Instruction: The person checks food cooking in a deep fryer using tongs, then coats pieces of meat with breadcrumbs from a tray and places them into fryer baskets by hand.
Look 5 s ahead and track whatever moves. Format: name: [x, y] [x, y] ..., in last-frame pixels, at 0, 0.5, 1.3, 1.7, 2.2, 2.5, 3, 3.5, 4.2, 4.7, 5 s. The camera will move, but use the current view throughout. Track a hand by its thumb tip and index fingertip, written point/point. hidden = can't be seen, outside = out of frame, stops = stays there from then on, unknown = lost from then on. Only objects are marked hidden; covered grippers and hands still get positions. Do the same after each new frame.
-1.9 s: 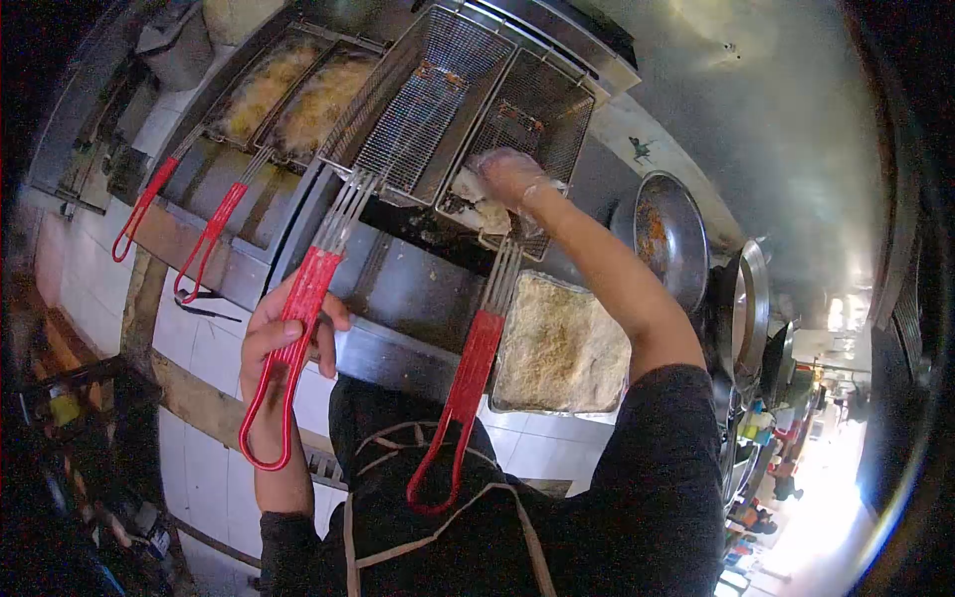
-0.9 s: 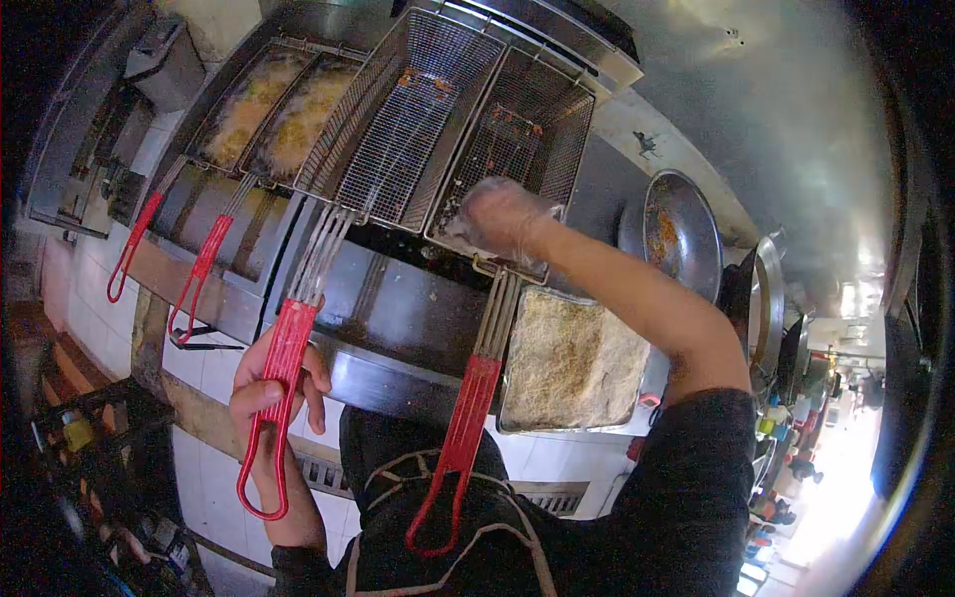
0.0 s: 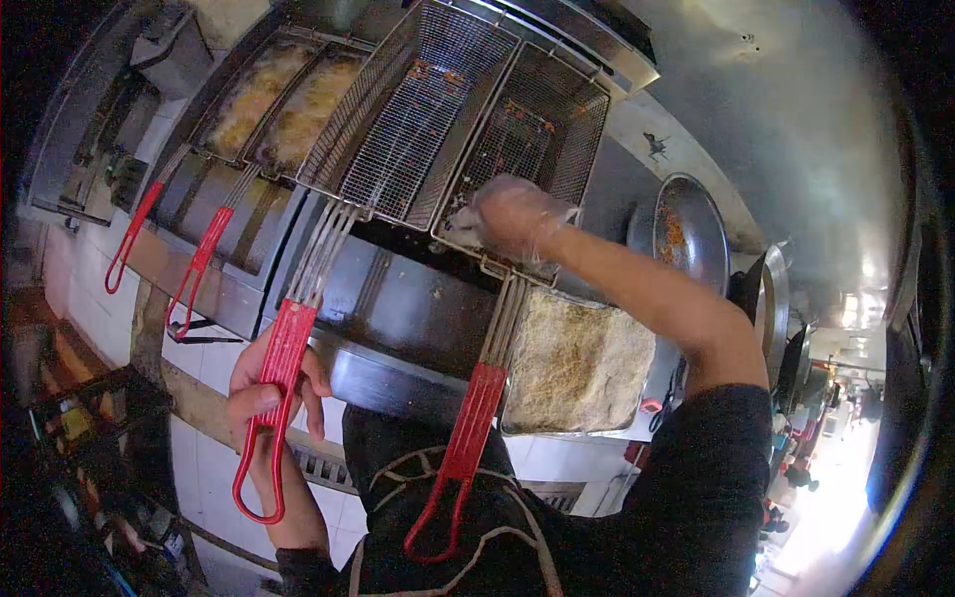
breaded meat piece: [464, 225] [481, 238] [458, 230] [457, 227] [484, 226] stops
breaded meat piece: hidden hidden hidden hidden hidden [641, 398] [640, 388] [605, 382] hidden hidden hidden
left hand: [269, 392]/[307, 310] [270, 391]/[302, 315] [270, 391]/[307, 326] [267, 388]/[299, 336] [270, 388]/[297, 328] [278, 386]/[296, 313] [269, 381]/[306, 343] [271, 376]/[292, 297] [267, 375]/[291, 309] [274, 374]/[302, 321] [344, 343]/[366, 298]
right hand: [491, 221]/[490, 212] [491, 217]/[479, 204] [489, 237]/[485, 225] [487, 236]/[488, 227] [656, 331]/[630, 266] [633, 406]/[648, 383] [638, 413]/[642, 413] [620, 383]/[621, 378] [639, 352]/[654, 349] [633, 350]/[654, 344] [652, 362]/[667, 353]

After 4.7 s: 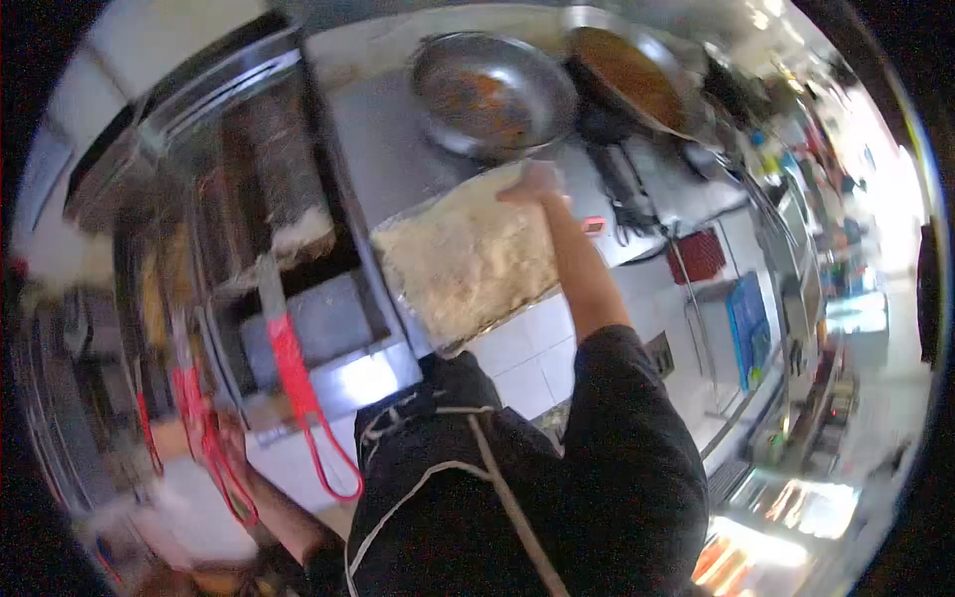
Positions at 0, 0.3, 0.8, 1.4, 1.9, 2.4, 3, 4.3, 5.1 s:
breaded meat piece: hidden hidden hidden [521, 220] [460, 266] [440, 258] [431, 257] [285, 212] [285, 212]
left hand: [198, 417]/[199, 381] [219, 375]/[223, 343] [214, 389]/[217, 359] [199, 419]/[197, 378] [196, 419]/[193, 374] [190, 419]/[195, 367] [188, 421]/[195, 364] [194, 420]/[196, 370] [205, 416]/[210, 396]
right hand: [502, 199]/[525, 177] [517, 192]/[532, 173] [532, 201]/[541, 175] [521, 223]/[520, 207] [451, 253]/[463, 234] [426, 283]/[448, 248] [425, 279]/[433, 241] [408, 173]/[403, 147] [506, 217]/[500, 191]

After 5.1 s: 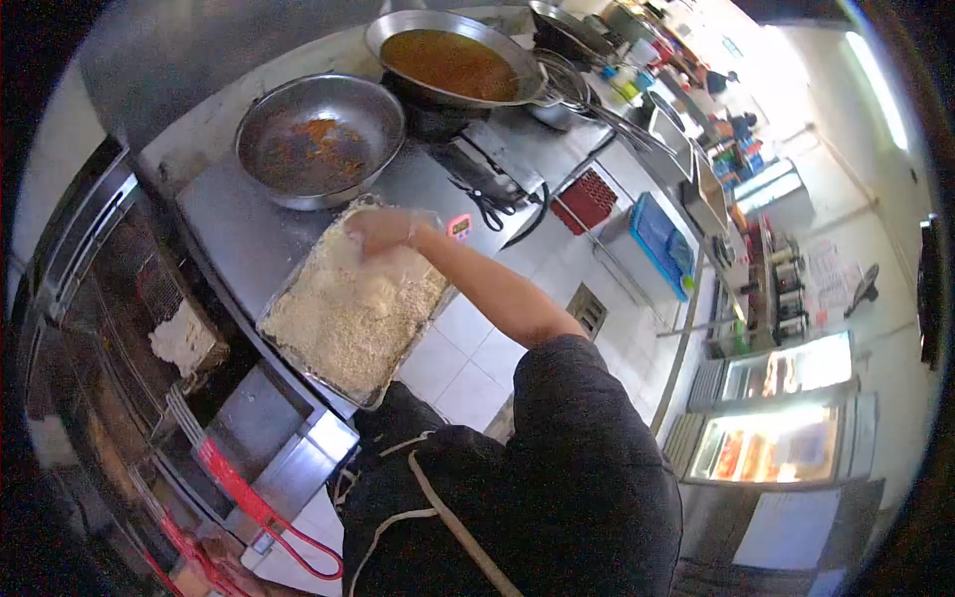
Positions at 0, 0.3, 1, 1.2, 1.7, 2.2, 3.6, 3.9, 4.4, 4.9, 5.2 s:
breaded meat piece: hidden hidden hidden hidden [420, 256] [408, 271] [323, 316] [330, 316] [317, 321] [147, 315] [160, 332]
left hand: [199, 547]/[193, 527] [199, 548]/[193, 527] [193, 556]/[180, 525] [192, 555]/[173, 517] [192, 555]/[176, 524] [195, 555]/[177, 522] [186, 560]/[165, 507] stops
right hand: [366, 256]/[353, 233] [342, 304]/[332, 286] [376, 253]/[374, 221] [370, 252]/[367, 217] [421, 268]/[429, 243] [403, 262]/[410, 249] [323, 344]/[340, 318] [332, 348]/[342, 321] [305, 323]/[320, 301] [140, 325]/[140, 306] [167, 317]/[162, 316]

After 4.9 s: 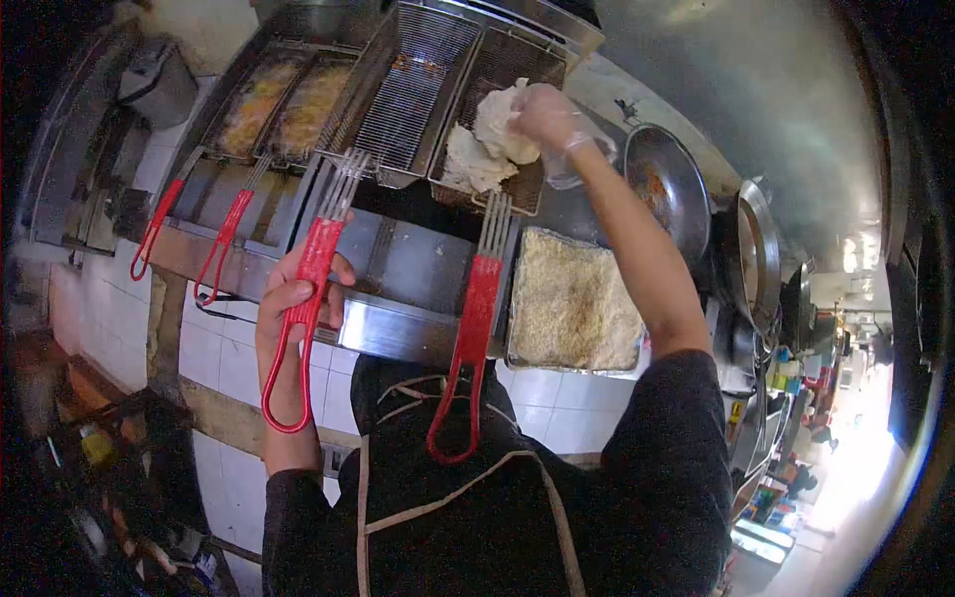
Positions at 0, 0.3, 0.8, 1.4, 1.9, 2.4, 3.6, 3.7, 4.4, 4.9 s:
breaded meat piece: [504, 122] [472, 136] [485, 132] stops
breaded meat piece: hidden hidden hidden [598, 318] [621, 325] [602, 312] hidden hidden hidden hidden
left hand: [305, 287]/[339, 221] [304, 287]/[336, 224] [315, 281]/[338, 233] [304, 282]/[320, 233] [308, 277]/[336, 249] [308, 278]/[334, 238] [319, 287]/[334, 223] [317, 286]/[334, 224] [318, 287]/[332, 225] [306, 282]/[321, 228]
right hand: [515, 125]/[523, 116] [509, 146]/[502, 137] [656, 257]/[659, 234] [591, 327]/[608, 307] [636, 330]/[637, 325] [592, 339]/[603, 327] [623, 302]/[637, 301] [618, 299]/[634, 298] [627, 299]/[638, 295] [623, 298]/[627, 279]

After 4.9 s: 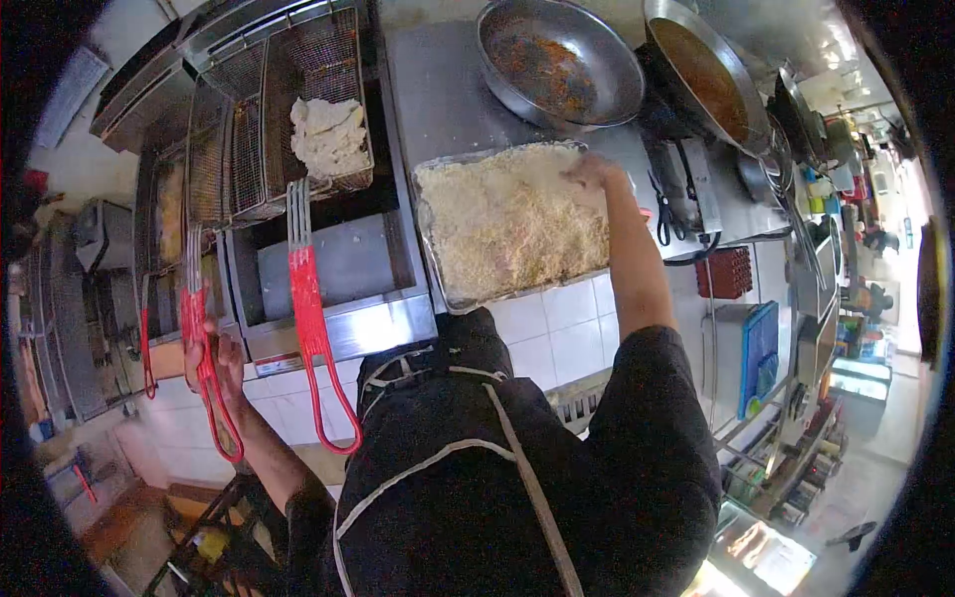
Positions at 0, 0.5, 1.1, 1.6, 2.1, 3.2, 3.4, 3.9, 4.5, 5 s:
breaded meat piece: hidden hidden hidden [514, 206] [464, 223] [274, 84] [286, 83] [290, 88] [322, 86] [323, 87]
right hand: [572, 185]/[567, 162] [562, 168]/[576, 163] [579, 169]/[595, 156] [522, 208]/[507, 172] [477, 242]/[498, 212] [294, 83]/[286, 69] [304, 81]/[305, 70] [316, 72]/[322, 54] [323, 85]/[325, 74] [349, 66]/[344, 37]

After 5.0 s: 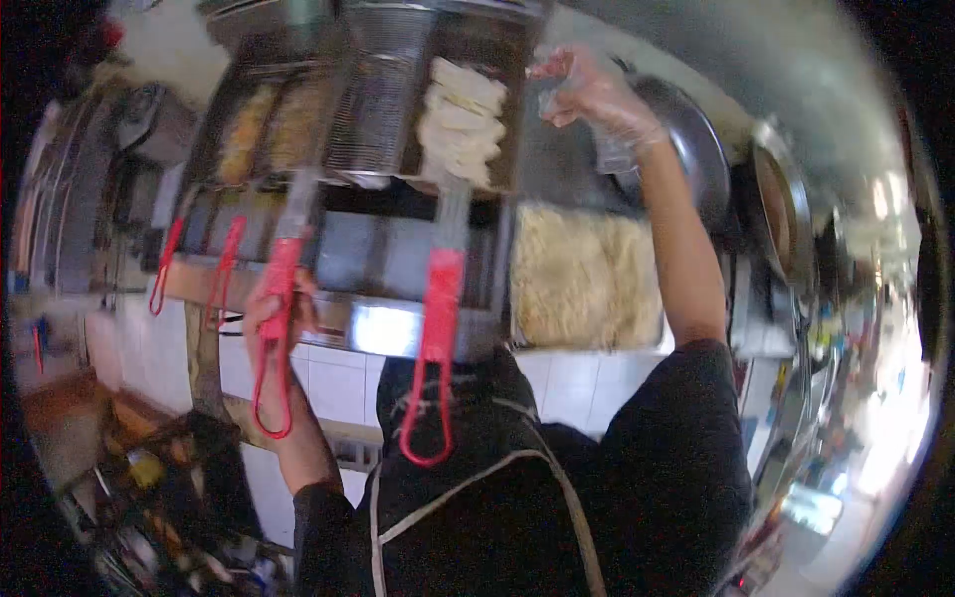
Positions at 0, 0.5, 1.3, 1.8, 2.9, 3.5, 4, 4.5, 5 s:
breaded meat piece: hidden [639, 268] [637, 255] [592, 276] hidden hidden hidden [649, 273] [575, 275]
left hand: [269, 300]/[299, 261] [274, 291]/[287, 240] [279, 288]/[294, 236] [281, 290]/[296, 235] [280, 288]/[290, 237] [281, 289]/[295, 236] [278, 288]/[290, 235] [281, 289]/[297, 234] [282, 293]/[303, 234]
right hand: [552, 96]/[553, 64] [635, 285]/[659, 258] [652, 270]/[661, 265] [613, 280]/[615, 276] [626, 256]/[652, 250] [632, 259]/[654, 253] [643, 263]/[664, 253] [662, 264]/[657, 255] [575, 285]/[602, 268]

